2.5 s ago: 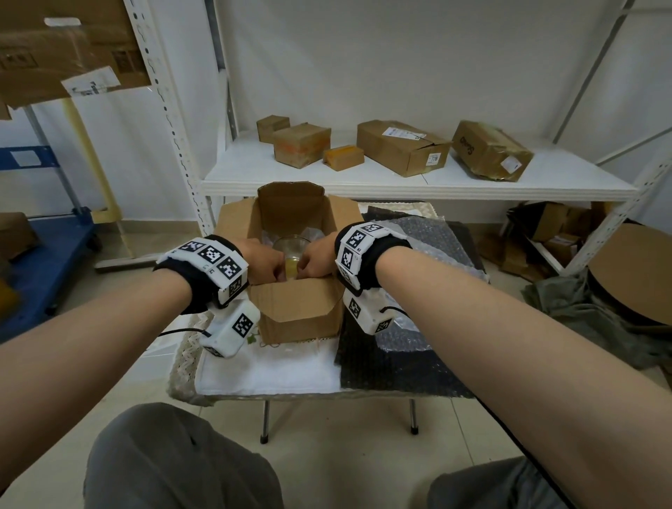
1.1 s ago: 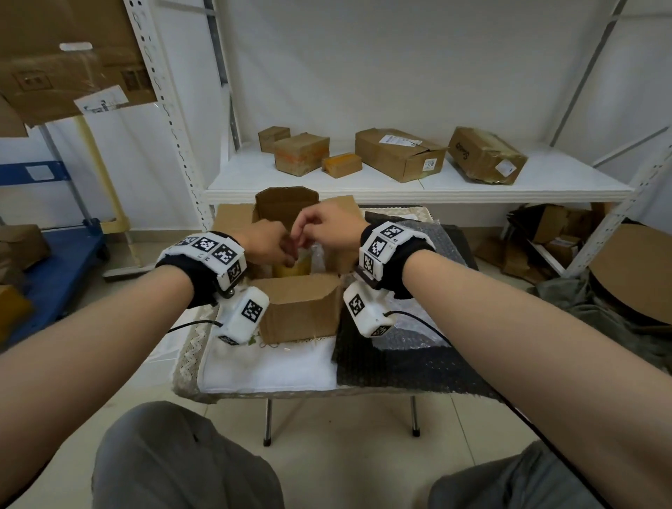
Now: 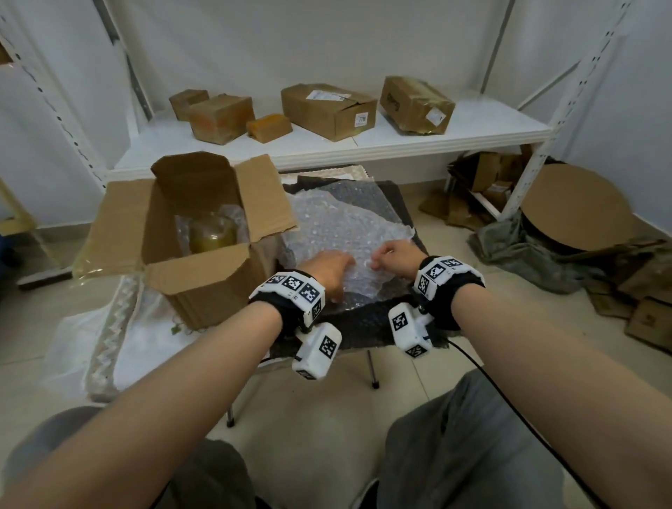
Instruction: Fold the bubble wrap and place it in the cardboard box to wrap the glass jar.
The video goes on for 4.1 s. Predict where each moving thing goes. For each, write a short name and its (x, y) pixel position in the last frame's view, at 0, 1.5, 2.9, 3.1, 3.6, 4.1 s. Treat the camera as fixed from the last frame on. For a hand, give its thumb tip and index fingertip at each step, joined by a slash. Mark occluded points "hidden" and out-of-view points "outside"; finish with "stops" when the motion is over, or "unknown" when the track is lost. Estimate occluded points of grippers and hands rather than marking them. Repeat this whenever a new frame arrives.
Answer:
white large-bubble wrap sheet: (344, 236) (361, 264) (354, 265) (356, 263) (358, 263) (362, 284)
left hand: (336, 303)/(350, 265) (319, 286)/(327, 289) (332, 276)/(334, 269) (341, 273)/(341, 265) (327, 292)/(334, 271) (311, 278)/(333, 275)
right hand: (371, 265)/(374, 263) (366, 278)/(374, 267) (377, 276)/(364, 275) (374, 286)/(369, 272) (385, 285)/(378, 270) (401, 288)/(384, 270)

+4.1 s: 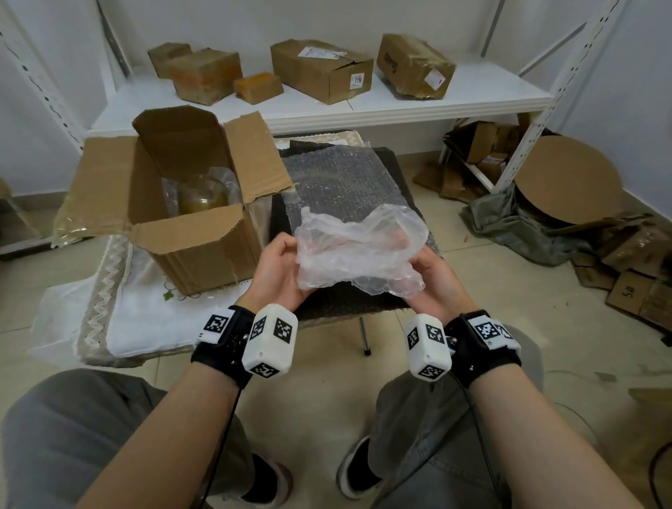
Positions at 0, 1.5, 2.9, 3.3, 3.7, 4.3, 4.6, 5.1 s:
white large-bubble wrap sheet: (359, 250) (360, 253) (374, 233) (397, 236) (369, 125) (198, 118) (188, 130) (183, 140)
left hand: (307, 242)/(329, 240) (326, 229)/(336, 228) (326, 242)/(334, 230) (332, 199)/(364, 211) (327, 58)/(343, 101) (179, 125)/(152, 70) (173, 155)/(153, 108) (167, 152)/(157, 116)
right hand: (398, 253)/(381, 236) (379, 246)/(377, 243) (396, 255)/(395, 223) (442, 216)/(401, 217) (416, 102)/(373, 122) (232, 114)/(230, 36) (216, 123)/(207, 87) (187, 139)/(188, 105)

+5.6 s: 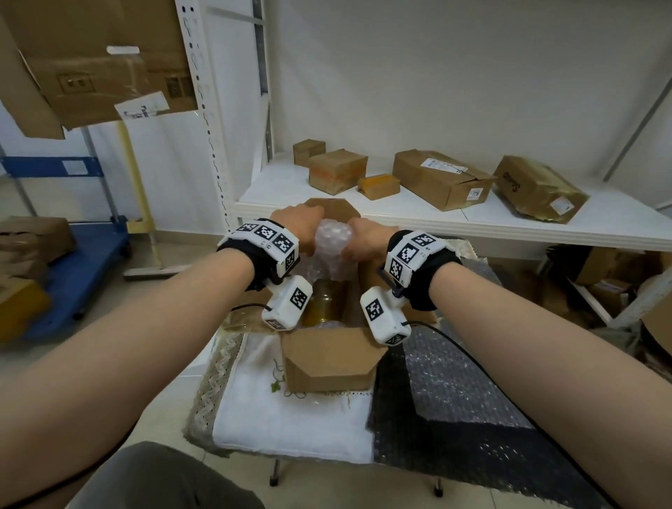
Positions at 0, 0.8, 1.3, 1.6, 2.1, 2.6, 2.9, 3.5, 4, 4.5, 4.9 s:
white large-bubble wrap sheet: (330, 248) (338, 232) (328, 241) (327, 245) (322, 257) (326, 272) (323, 264) stops
left hand: (308, 254)/(314, 226) (313, 245)/(316, 215) (318, 238)/(324, 222) (312, 241)/(327, 241) (313, 264)/(328, 245) (317, 283)/(322, 271) (305, 301)/(310, 293) (312, 257)/(309, 258) (287, 282)/(298, 277) (292, 287)/(312, 262) (288, 285)/(317, 256)
right hand: (338, 259)/(344, 241) (315, 274)/(319, 268) (331, 284)/(330, 273) (337, 282)/(318, 277) (334, 273)/(323, 278) (333, 256)/(336, 253) (334, 264)/(335, 257) (337, 275)/(343, 271) (346, 296)/(346, 276) (346, 291)/(338, 273) (346, 292)/(337, 277)

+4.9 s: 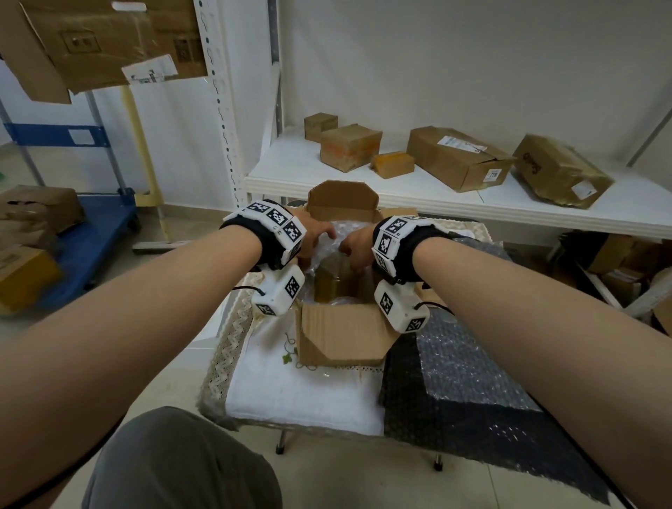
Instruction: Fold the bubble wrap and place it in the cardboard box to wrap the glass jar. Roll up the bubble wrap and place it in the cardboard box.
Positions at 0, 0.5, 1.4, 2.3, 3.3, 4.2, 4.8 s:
white large-bubble wrap sheet: (333, 241) (329, 243) (331, 245) (331, 246) (330, 247) (354, 259) (354, 259)
left hand: (300, 262)/(330, 234) (304, 269)/(330, 244) (304, 264)/(310, 252) (312, 269)/(310, 246) (316, 273)/(319, 237) (380, 234)/(380, 226) (533, 342)/(536, 342)
right hand: (359, 271)/(349, 255) (353, 250)/(333, 251) (357, 256)/(351, 245) (353, 261)/(350, 252) (354, 251)/(355, 243) (396, 198)/(383, 210) (548, 298)/(533, 312)

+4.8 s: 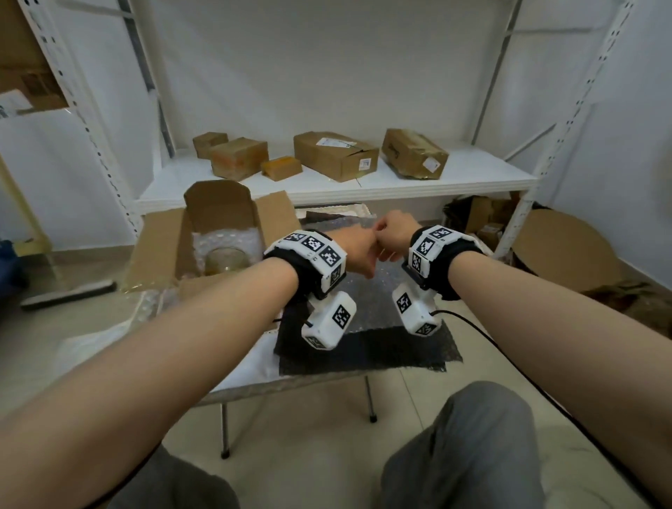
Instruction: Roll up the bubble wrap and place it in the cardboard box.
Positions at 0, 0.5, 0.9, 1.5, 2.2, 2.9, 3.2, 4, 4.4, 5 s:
clear small-bubble wrap sheet: (370, 285) (370, 285) (357, 259) (368, 284) (368, 281) (367, 300) (367, 301) (371, 296) (374, 285) (376, 290)
left hand: (369, 268)/(370, 267) (355, 340)/(348, 318) (353, 303)/(356, 296) (341, 300)/(334, 301) (354, 335)/(361, 306) (349, 299)/(340, 306) (342, 315)/(345, 288) (358, 333)/(362, 304) (353, 302)/(357, 288) (348, 284)/(353, 261)
right hand: (378, 236)/(371, 249) (384, 307)/(375, 309) (379, 328)/(373, 305) (388, 302)/(402, 297) (383, 300)/(391, 280) (390, 301)/(386, 284) (396, 323)/(391, 294) (417, 290)/(402, 285) (410, 276)/(405, 273) (400, 280)/(407, 265)

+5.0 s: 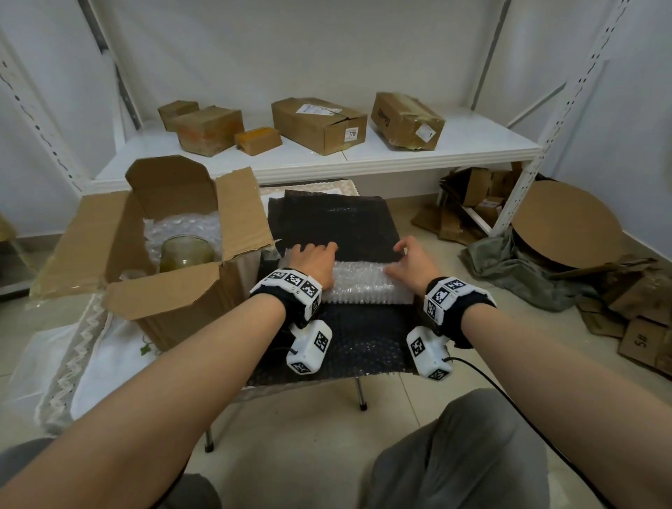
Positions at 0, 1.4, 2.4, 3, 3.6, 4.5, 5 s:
clear small-bubble wrap sheet: (357, 282) (360, 211) (182, 180) (212, 223) (205, 222) (211, 225) (219, 242)
left hand: (326, 275)/(333, 248) (352, 213)/(354, 172) (180, 171)/(182, 181) (211, 244)/(207, 253) (209, 262)/(202, 265) (199, 245)/(197, 242) (187, 248)/(182, 239)
right hand: (386, 270)/(394, 252) (337, 151)/(348, 150) (175, 154)/(195, 124) (163, 179)/(187, 169) (185, 194)/(189, 175) (206, 190)/(193, 176) (183, 231)/(179, 207)

